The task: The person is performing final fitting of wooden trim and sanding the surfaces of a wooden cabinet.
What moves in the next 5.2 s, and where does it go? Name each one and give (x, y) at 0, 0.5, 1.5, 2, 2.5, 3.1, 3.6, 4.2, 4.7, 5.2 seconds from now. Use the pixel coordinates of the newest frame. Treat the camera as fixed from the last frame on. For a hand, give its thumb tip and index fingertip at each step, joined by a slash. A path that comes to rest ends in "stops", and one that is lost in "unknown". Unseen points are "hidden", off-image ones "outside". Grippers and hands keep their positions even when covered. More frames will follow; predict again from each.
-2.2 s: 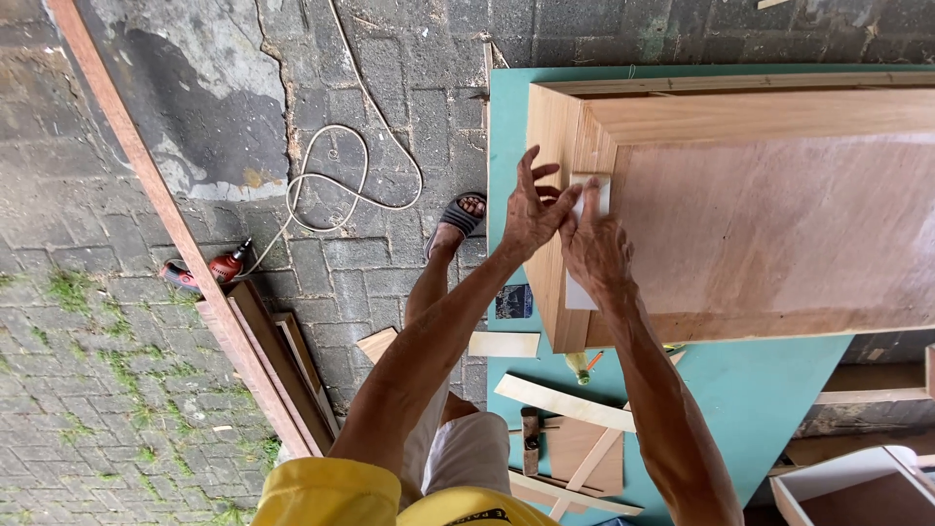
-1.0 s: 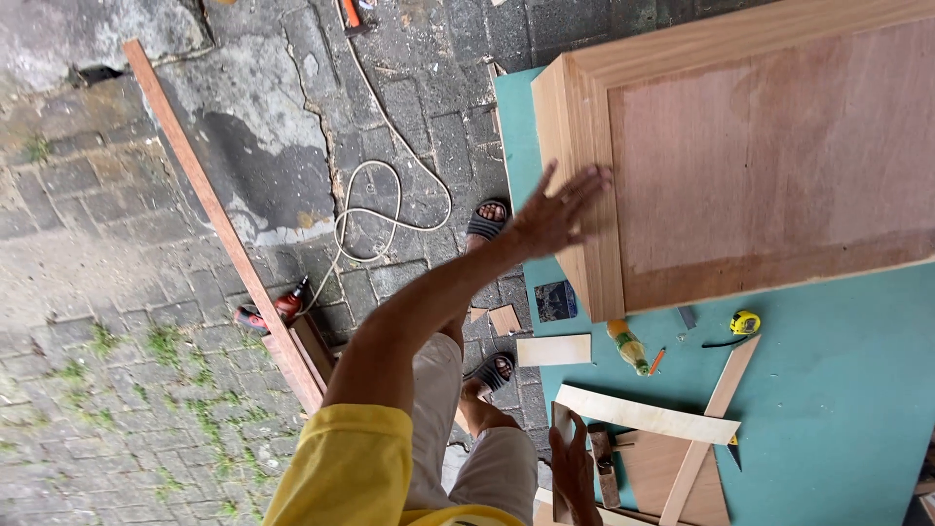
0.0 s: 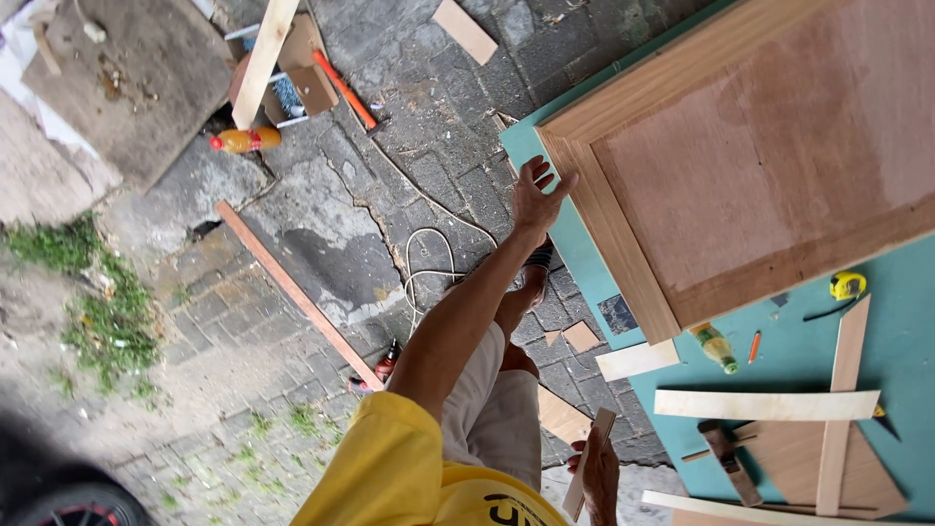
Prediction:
flat white sanding block: (587, 465) (492, 498) (460, 231) (494, 146) (529, 158) (596, 273) (609, 311) (512, 155) (492, 122) (548, 148)
left hand: (577, 174)/(544, 158) (561, 173)/(563, 172) (655, 97)/(681, 87) (623, 227)/(642, 240) (625, 230)/(641, 249) (626, 245)/(642, 261) (629, 242)/(646, 255) (625, 229)/(646, 253) (606, 147)/(609, 180) (562, 143)/(571, 187)
right hand: (596, 428)/(587, 424) (508, 471)/(477, 489) (496, 246)/(486, 219) (513, 158)/(494, 139) (550, 174)/(537, 153) (616, 296)/(609, 268) (632, 334)/(613, 308) (537, 166)/(517, 145) (523, 121)/(499, 142) (568, 166)/(551, 166)

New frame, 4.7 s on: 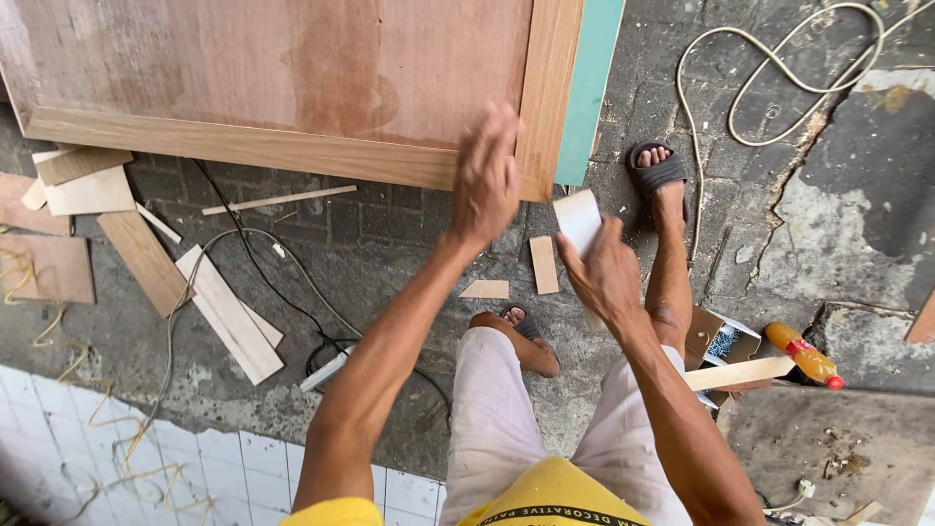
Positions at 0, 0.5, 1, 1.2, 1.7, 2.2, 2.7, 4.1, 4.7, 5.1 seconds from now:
flat white sanding block: (587, 251) (563, 191) (584, 78) (597, 10) (594, 47) (547, 279) (532, 509) outside (356, 213) (273, 6)
left hand: (506, 153)/(523, 117) (541, 179)/(563, 133) (557, 49)/outside outside (584, 10)/outside (502, 267)/(546, 226) (536, 226)/(528, 181) (269, 521)/(271, 500) (152, 437)/(154, 472) (74, 399)/(105, 417)
right hand: (561, 234)/(596, 226) (551, 159)/(566, 167) (578, 14)/(605, 13) outside (582, 2)/outside (521, 252)/(551, 259) (531, 477)/(536, 500) outside (284, 266)/(294, 261) (258, 117)/(262, 119)

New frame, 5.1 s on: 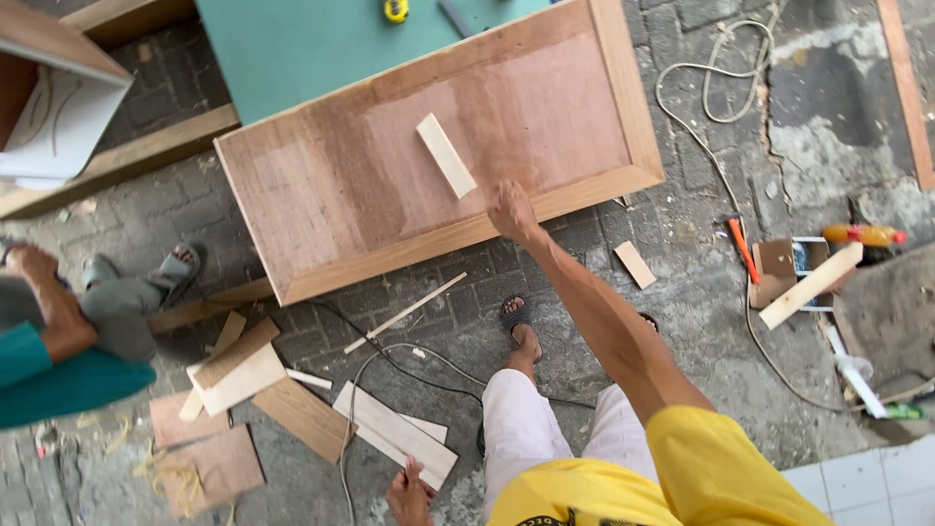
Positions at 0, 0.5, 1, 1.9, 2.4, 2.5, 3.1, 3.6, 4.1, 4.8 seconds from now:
pale mitered wooden trim strip: (811, 285) (811, 285) (811, 285) (819, 288) (823, 313) (835, 322) (777, 298) (770, 221) (777, 282) (776, 292)
left hand: (408, 456)/(427, 469) (446, 419)/(448, 418) (608, 367)/(589, 353) (797, 276)/(794, 274) (796, 298)/(789, 296) (794, 284)/(784, 286) (793, 309)/(786, 301) (823, 227)/(796, 218) (820, 279)/(820, 264) (813, 290)/(815, 273)
right hand: (495, 195)/(495, 196) (692, 444)/(699, 436) (775, 399)/(771, 402) (785, 298)/(826, 304) (786, 325)/(814, 337) (785, 338)/(823, 350) (817, 361)/(843, 338) (861, 385)/(862, 376) (840, 372)/(842, 365) (857, 381)/(852, 372)

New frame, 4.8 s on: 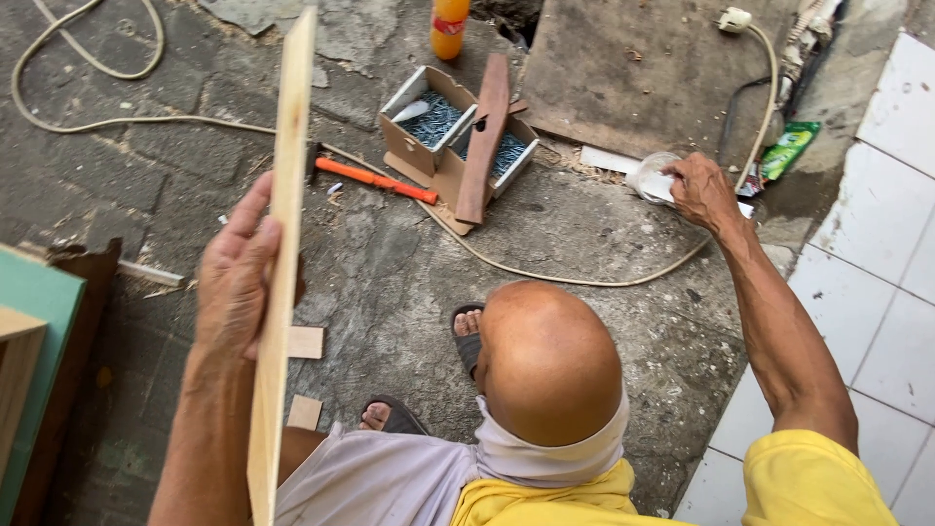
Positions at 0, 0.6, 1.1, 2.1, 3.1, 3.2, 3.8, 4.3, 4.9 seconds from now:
pale mitered wooden trim strip: (282, 270) (258, 465) outside outside outside outside outside outside (187, 525)
left hand: (271, 225)/(264, 178) (285, 401)/(285, 325) (237, 480)/(238, 393) (182, 519)/(184, 427) (175, 505)/(172, 418) (169, 503)/(165, 417) (158, 487)/(151, 408) (134, 499)/(125, 417) (124, 488)/(114, 409)
right hand: (677, 179)/(661, 172) (491, 204)/(474, 166) (341, 262)/(300, 232) (239, 299)/(183, 291) (217, 359)/(188, 381) (225, 379)/(194, 418) (226, 434)/(195, 473) (162, 403)/(105, 406) (243, 450)/(216, 483)

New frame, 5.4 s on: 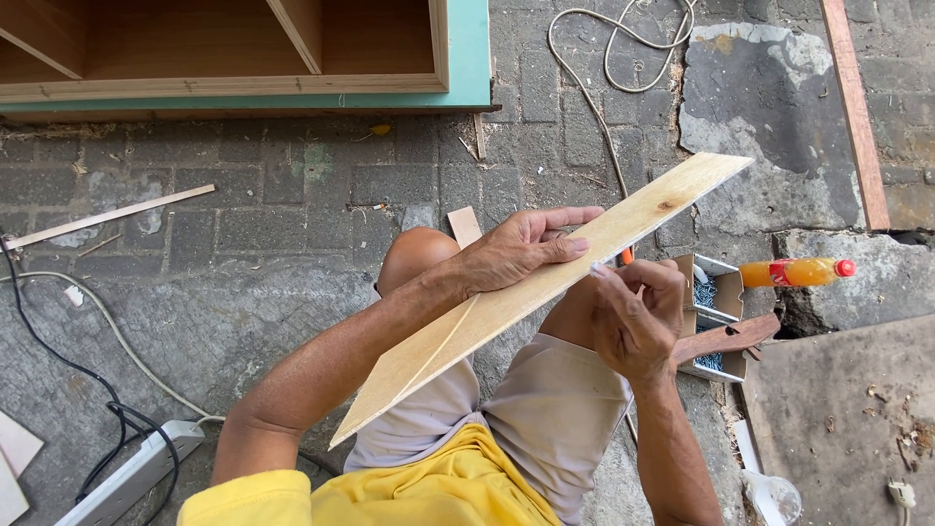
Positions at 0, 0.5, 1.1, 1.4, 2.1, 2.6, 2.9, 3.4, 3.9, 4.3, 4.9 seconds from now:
pale mitered wooden trim strip: (535, 283) (527, 277) (528, 267) (527, 263) (528, 260) (535, 247) (541, 244) (524, 244) (605, 218) (597, 247) (624, 224)
left hand: (589, 243)/(604, 210) (582, 232)/(594, 198) (580, 223)/(589, 192) (576, 224)/(585, 193) (570, 218)/(576, 187) (582, 206)/(587, 177) (582, 203)/(587, 172) (580, 196)/(589, 163) (628, 212)/(636, 187) (646, 226)/(645, 198) (665, 190)/(667, 164)
right hand: (611, 283)/(596, 268) (580, 304)/(560, 296) (581, 285)/(562, 264) (576, 292)/(563, 268) (559, 299)/(545, 278) (555, 301)/(545, 281) (547, 315)/(531, 302) (735, 338)/(749, 316) (766, 518)/(767, 502) (762, 501)/(757, 492) (844, 469)/(863, 444)

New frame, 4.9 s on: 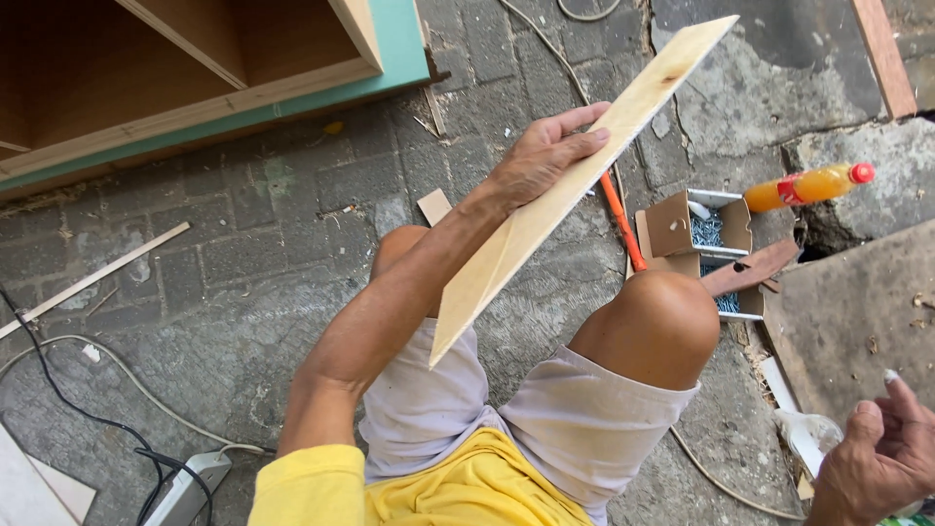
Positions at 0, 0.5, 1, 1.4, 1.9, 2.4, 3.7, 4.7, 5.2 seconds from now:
pale mitered wooden trim strip: (570, 186) (547, 188) (547, 184) (556, 177) (552, 171) (549, 167) (544, 176) (540, 182) (535, 181)
left hand: (602, 140)/(608, 105) (575, 130)/(583, 97) (571, 134)/(578, 103) (574, 126)/(579, 97) (570, 124)/(574, 94) (559, 124)/(572, 91) (561, 127)/(563, 99) (561, 134)/(565, 102) (553, 131)/(558, 100)
right hand: (873, 408)/(893, 378) (527, 281)/(523, 251) (504, 278)/(498, 253) (484, 307)/(465, 303) (449, 340)/(426, 339) (447, 351)/(424, 353) (472, 322)/(438, 317) (495, 283)/(476, 260) (517, 282)/(485, 267)

